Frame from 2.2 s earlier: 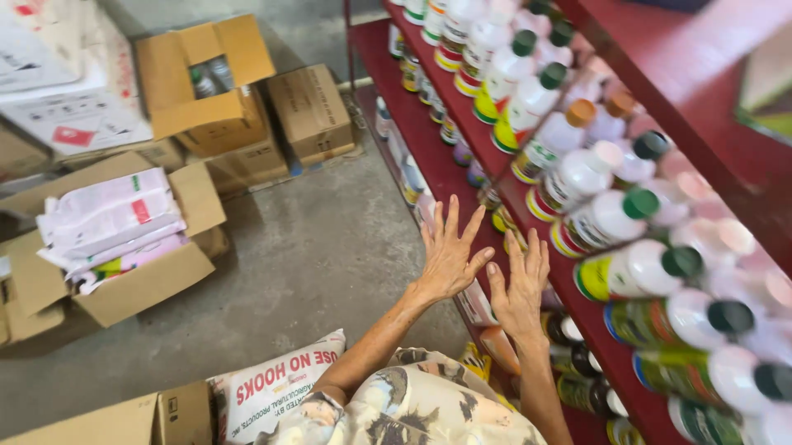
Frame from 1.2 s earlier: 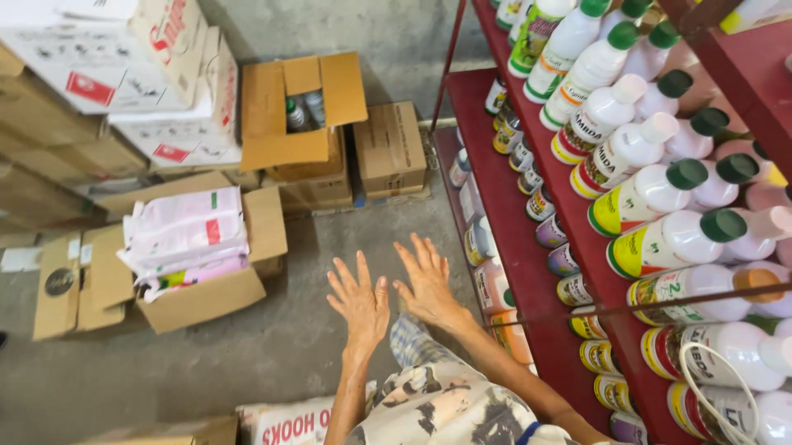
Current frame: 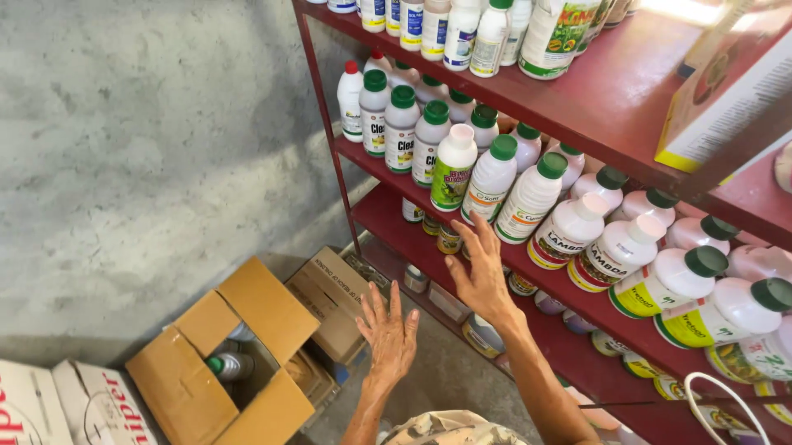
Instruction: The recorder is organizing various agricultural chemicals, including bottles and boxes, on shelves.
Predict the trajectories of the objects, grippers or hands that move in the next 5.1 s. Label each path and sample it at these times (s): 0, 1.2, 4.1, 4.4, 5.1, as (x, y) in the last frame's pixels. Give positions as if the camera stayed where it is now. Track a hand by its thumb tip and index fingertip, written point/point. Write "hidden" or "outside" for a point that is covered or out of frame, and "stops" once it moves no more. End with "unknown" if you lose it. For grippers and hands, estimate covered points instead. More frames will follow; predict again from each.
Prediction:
large white bottle with green crop label: (557, 35) (559, 19) hidden hidden outside
left hand: (415, 311)/(393, 283) (546, 79)/(535, 28) outside outside outside
right hand: (449, 260)/(457, 221) (566, 55)/(622, 7) outside outside outside

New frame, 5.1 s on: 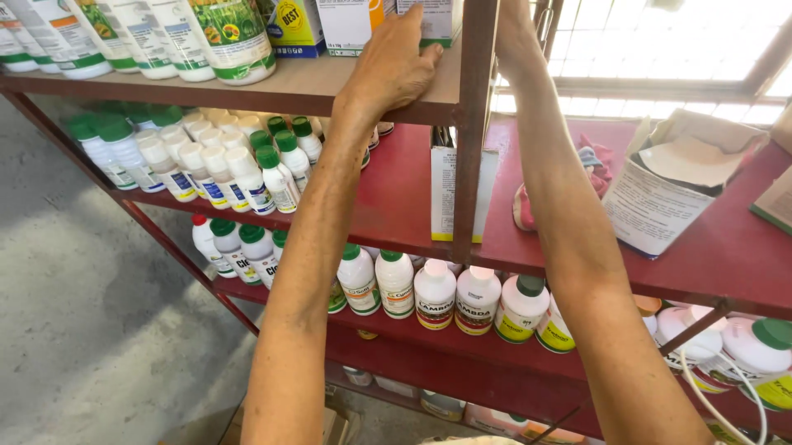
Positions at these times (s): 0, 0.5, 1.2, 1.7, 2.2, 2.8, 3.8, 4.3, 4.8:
white and orange Virtako box: (433, 20) (440, 23) (422, 17) (419, 17) (411, 21) outside outside outside (381, 23)
white and orange Virtako box: (351, 25) (351, 25) (351, 25) (351, 25) (351, 25) (351, 25) outside (335, 11) (261, 18)
left hand: (435, 43)/(419, 16) (444, 44)/outside (420, 33)/outside (418, 26)/(392, 6) outside (359, 7)/outside (376, 34)/outside (369, 26)/outside (365, 13)/outside
right hand: (466, 35)/(468, 21) (480, 33)/(483, 27) (469, 13)/(465, 8) outside outside (423, 11)/outside (444, 11)/outside (401, 47)/(388, 6) (426, 42)/(413, 3)

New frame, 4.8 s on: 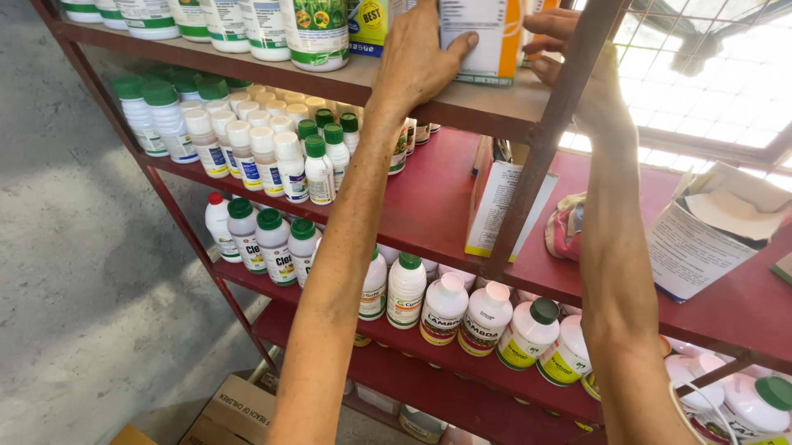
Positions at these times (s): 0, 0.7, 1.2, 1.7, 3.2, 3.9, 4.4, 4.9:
white and orange Virtako box: (480, 40) (525, 62) hidden hidden (478, 53) hidden hidden hidden
opened white carton with blue edge: (708, 235) (708, 235) (708, 235) (771, 231) (546, 298) (296, 50) (373, 33) (395, 59)
left hand: (468, 27)/outside (514, 36)/(489, 37) (665, 227)/(691, 207) (748, 275)/(667, 187) (553, 307)/(442, 168) (399, 29)/outside (436, 33)/outside (400, 16)/(402, 7)
right hand: (531, 69)/(529, 26) (597, 115)/(610, 86) (708, 224)/(757, 203) (772, 233)/outside (596, 299)/(728, 205) (413, 32)/outside (438, 53)/(444, 2) (463, 24)/(483, 4)

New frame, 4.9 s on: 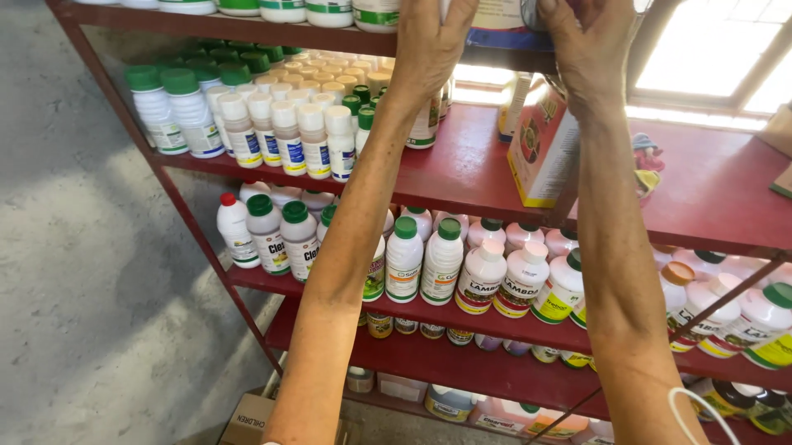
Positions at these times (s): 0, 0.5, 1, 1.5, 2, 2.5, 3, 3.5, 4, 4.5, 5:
opened white carton with blue edge: (507, 22) (499, 28) (488, 48) hidden hidden hidden hidden hidden hidden hidden hidden
left hand: outside (441, 26)/(442, 20) (454, 43)/(447, 30) unknown
right hand: outside (514, 27)/(539, 9) (523, 36)/(526, 32) (579, 143)/(581, 132) (538, 299)/(541, 275) (545, 387)/(564, 360) (665, 439)/(697, 414) outside outside outside outside

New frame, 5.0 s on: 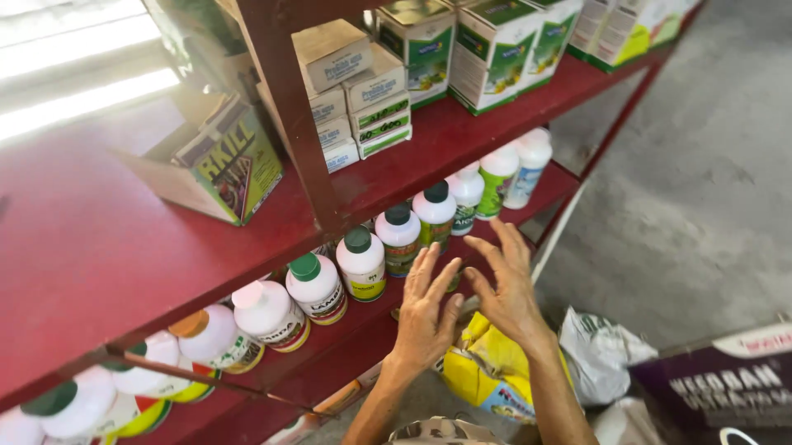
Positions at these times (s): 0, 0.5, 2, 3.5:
left hand: (458, 295)/(456, 258) (499, 233)/(493, 195) (609, 151)/(603, 111) outside
right hand: (467, 273)/(468, 240) (502, 219)/(499, 189) (620, 126)/(625, 92) outside

